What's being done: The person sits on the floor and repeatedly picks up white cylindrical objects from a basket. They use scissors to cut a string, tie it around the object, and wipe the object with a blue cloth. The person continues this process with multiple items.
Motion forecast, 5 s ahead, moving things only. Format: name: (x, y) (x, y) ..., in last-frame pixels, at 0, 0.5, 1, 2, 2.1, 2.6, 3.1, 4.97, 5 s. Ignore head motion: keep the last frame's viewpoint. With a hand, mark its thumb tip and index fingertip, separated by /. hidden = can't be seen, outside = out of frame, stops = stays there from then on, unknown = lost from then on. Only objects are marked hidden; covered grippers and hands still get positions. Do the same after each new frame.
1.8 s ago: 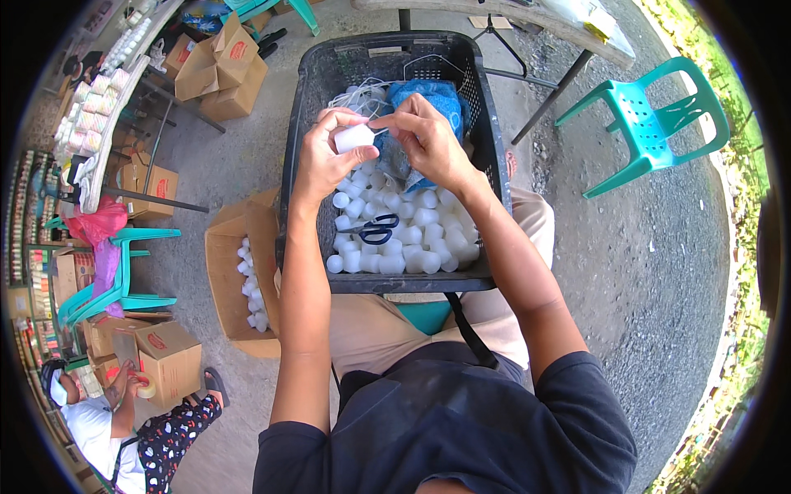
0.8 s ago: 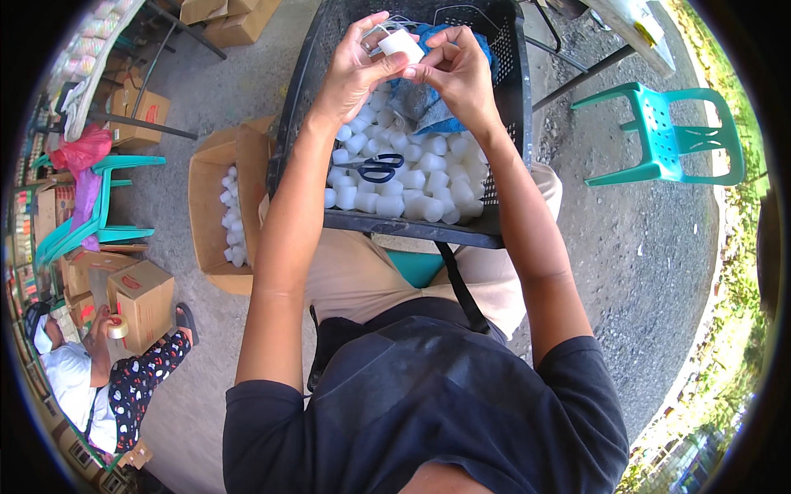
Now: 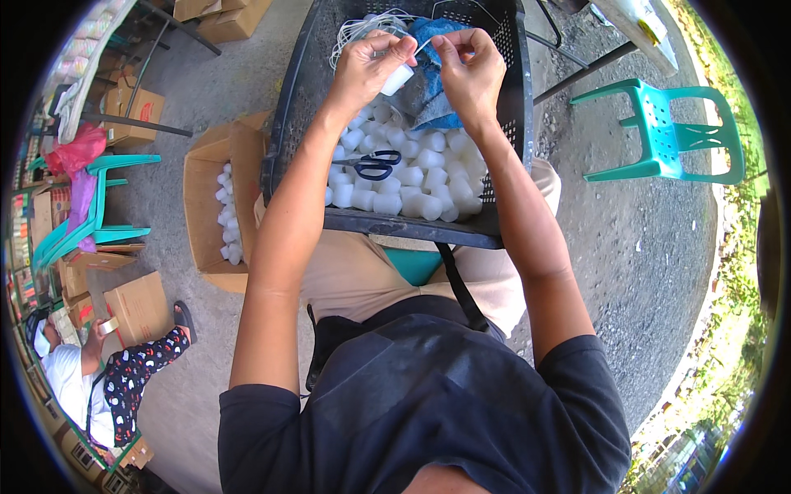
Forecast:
white cylindrical candle: (395, 79) (386, 76) (387, 74) (372, 55) (373, 56) (377, 70) (367, 54) (352, 27) (350, 33)
blue-handled scissors: (370, 163) (370, 163) (370, 163) (370, 163) (370, 163) (370, 163) (370, 163) (349, 163) (347, 162)
long white string: (368, 32) (363, 31) (360, 32) (359, 31) (361, 30) (367, 25) (361, 27) (384, 18) (382, 17)
left hand: (415, 49)/(414, 57) (398, 47)/(405, 53) (397, 45)/(395, 45) (398, 44)/(389, 38) (398, 43)/(393, 37) (394, 41)/(383, 36) (400, 45)/(393, 39) (358, 37)/(356, 19) (359, 42)/(356, 22)
right hand: (437, 37)/(446, 43) (410, 54)/(411, 50) (405, 54)/(406, 46) (408, 47)/(399, 52) (406, 46)/(397, 54) (403, 49)/(402, 47) (403, 51)/(406, 49) (364, 167)/(362, 149) (363, 174)/(360, 154)

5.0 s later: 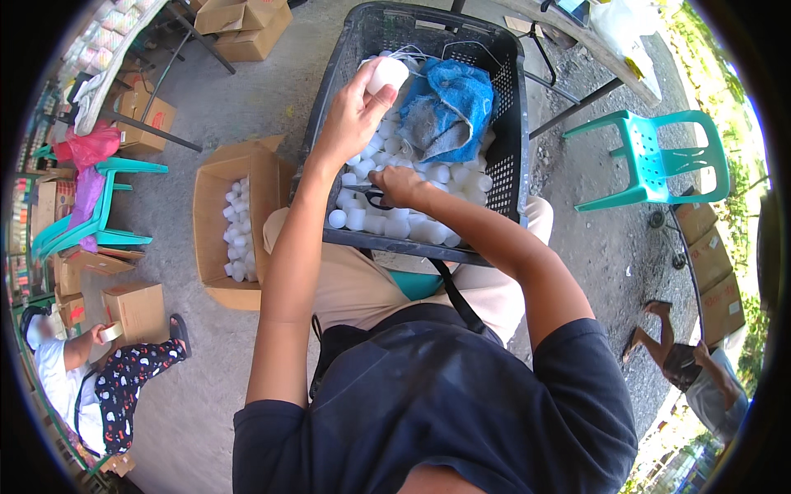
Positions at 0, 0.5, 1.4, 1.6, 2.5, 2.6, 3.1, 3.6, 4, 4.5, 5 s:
white cylindrical candle: (388, 77) (391, 153) (391, 176) (394, 175) (316, 119) (319, 123) (233, 145) hidden hidden hidden hidden
white cylindrical candle: hidden hidden hidden hidden hidden hidden hidden hidden (429, 165) (454, 137) (431, 129)
blue-handled scissors: (370, 191) (474, 115) (461, 157) (481, 150) (390, 200) (385, 192) (407, 163) (405, 199) stops
blue cloth: (446, 111) (446, 111) (446, 111) (446, 111) (446, 111) (446, 111) (446, 111) (442, 110) (445, 68) (479, 80) (454, 110)
long white string: (405, 58) (379, 76) stops
left hand: (397, 86)/(392, 66) (393, 157)/(401, 147) (386, 176)/(400, 172) (386, 179)/(400, 172) (306, 125)/(318, 105) (310, 130)/(322, 109) (230, 152)/(229, 139) (216, 237)/(214, 229) (432, 173)/(430, 163) (456, 141)/(459, 128) (402, 100)/(419, 97)
right hand: (384, 204)/(381, 185) (445, 142)/(451, 91) (441, 184)/(435, 143) (453, 180)/(453, 131) (395, 198)/(371, 212) (389, 175)/(362, 199) (390, 171)/(410, 164) (461, 85)/(468, 78) (504, 24)/(489, 20) (491, 72)/(485, 60) (429, 126)/(422, 109)

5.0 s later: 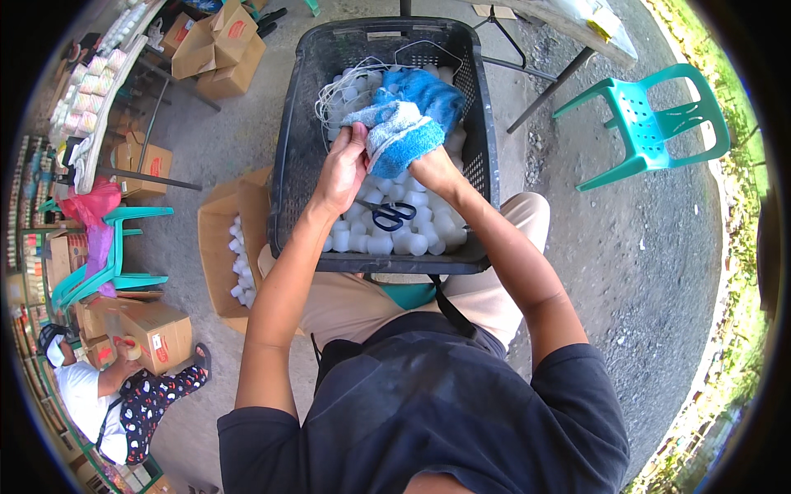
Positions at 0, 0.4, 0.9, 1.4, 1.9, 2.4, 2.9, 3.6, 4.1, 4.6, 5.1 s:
white cylindrical candle: (394, 142) (360, 142) (353, 130) (347, 119) (383, 139) (355, 96) (253, 155) (298, 199) (325, 196) stops
long white string: (346, 95) (346, 95) (346, 95) (346, 95) (346, 95) (346, 95) (346, 95) (329, 107) (344, 111) stops
left hand: (356, 122)/(375, 114) (334, 133)/(375, 124) (350, 146)/(376, 136) (350, 129)/(335, 111) (399, 149)/(385, 113) (379, 107)/(364, 82) (239, 162)/(250, 146) (304, 184)/(311, 170) (305, 173)/(310, 176) (296, 178)/(309, 168) (296, 186)/(305, 171)
right hand: (388, 142)/(379, 126) (384, 142)/(378, 135) (389, 151)/(380, 140) (389, 127)/(381, 108) (396, 131)/(393, 115) (377, 99)/(373, 85) (352, 180)/(336, 185) (356, 180)/(358, 178) (371, 195)/(375, 197) (372, 200)/(379, 199) (367, 209)/(373, 208)

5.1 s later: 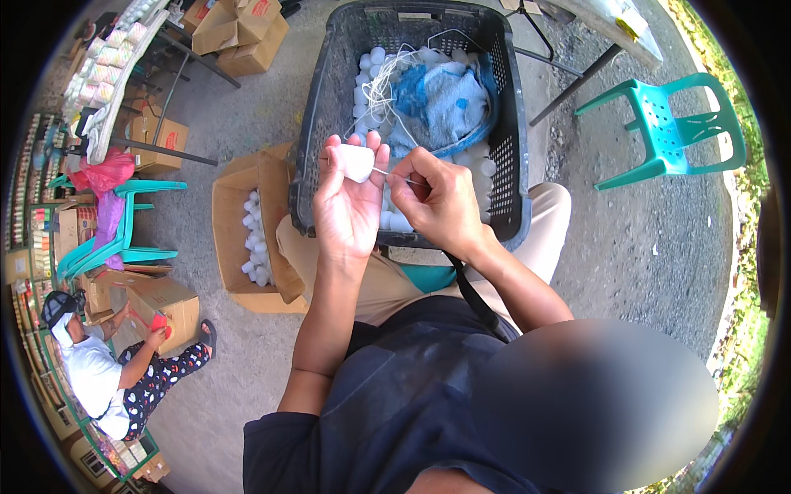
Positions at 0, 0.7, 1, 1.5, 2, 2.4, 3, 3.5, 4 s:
white cylindrical candle: (355, 162) (374, 161) (382, 179) (390, 171) (384, 177) (369, 169) (365, 172) (381, 183) (348, 125)
long white string: (384, 84) (370, 86) (366, 91) (373, 89) (371, 93) (372, 91) (374, 90) (375, 93) (374, 80)
left hand: (326, 151)/(336, 137) (386, 161)/(368, 139) (403, 182)/(388, 156) (389, 148)/(399, 150) (384, 150)/(387, 153) (385, 154)/(383, 154) (390, 154)/(381, 153) (384, 159)/(379, 150) (336, 127)/(340, 94)
right hand: (398, 179)/(405, 179) (389, 194)/(397, 158) (402, 162)/(397, 156) (416, 136)/(421, 139) (401, 151)/(404, 144) (396, 148)/(401, 145) (393, 150)/(394, 154) (389, 160)/(395, 156) (363, 143)/(371, 128)

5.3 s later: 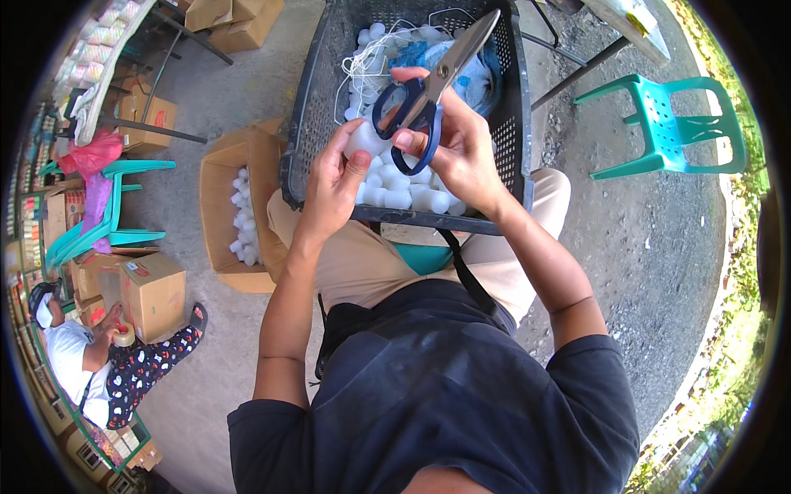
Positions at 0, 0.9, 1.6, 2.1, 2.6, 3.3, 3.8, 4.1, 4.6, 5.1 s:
white cylindrical candle: (365, 142) (362, 148) (294, 111) (293, 126) (210, 181) hidden hidden hidden hidden hidden
white cylindrical candle: hidden hidden hidden hidden hidden hidden (389, 162) (371, 135) (366, 109) (375, 89)
blue-handled scissors: (428, 96) (423, 112) (367, 170) (356, 170) (412, 156) (421, 154) stops
blue cloth: (455, 77) (455, 77) (455, 77) (455, 77) (455, 77) (440, 73) (446, 84) (441, 81) (442, 77) outside
left hand: (370, 149)/(367, 124) (362, 155)/(365, 132) (289, 118)/(299, 89) (286, 136)/(284, 115) (212, 177)/(208, 177) (377, 163)/(385, 155) (379, 168)/(391, 152) (373, 140)/(367, 130) (350, 93)/(357, 100) (356, 75)/(368, 81)
right hand: (399, 132)/(408, 69) (394, 150)/(392, 100) (366, 157)/(346, 184) (349, 163)/(339, 182) (404, 162)/(422, 142) (411, 70)/(409, 76) (416, 90)/(429, 81) (428, 102)/(428, 95) (400, 103)/(400, 95) outside

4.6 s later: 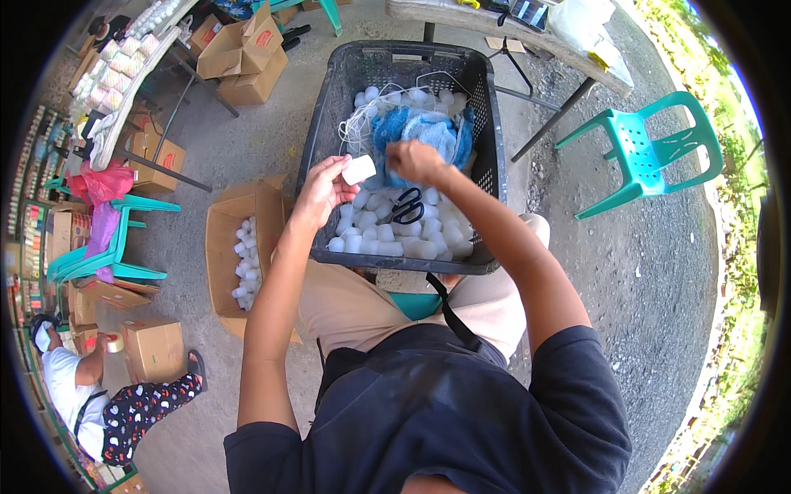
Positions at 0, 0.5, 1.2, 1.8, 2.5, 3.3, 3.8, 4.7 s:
white cylindrical candle: (358, 169) (366, 151) (363, 154) (432, 106) (431, 111) (430, 118) (397, 75) (293, 196)
blue cloth: (423, 138) (446, 53) (415, 121) (420, 122) (419, 118) (425, 126) (422, 112) (413, 134)
left hand: (344, 155)/(351, 161) (349, 139)/(359, 144) (342, 143)/(355, 145) (388, 136)/(386, 136) (378, 103)/(391, 98) (426, 130)/(425, 107) (406, 87)/(393, 58) (293, 210)/(285, 178)
right hand: (388, 162)/(388, 155) outside (387, 148)/(379, 130) (446, 109)/(433, 102) (397, 145)/(397, 126) (439, 104)/(422, 99) (425, 58)/(418, 57) (345, 225)/(339, 223)

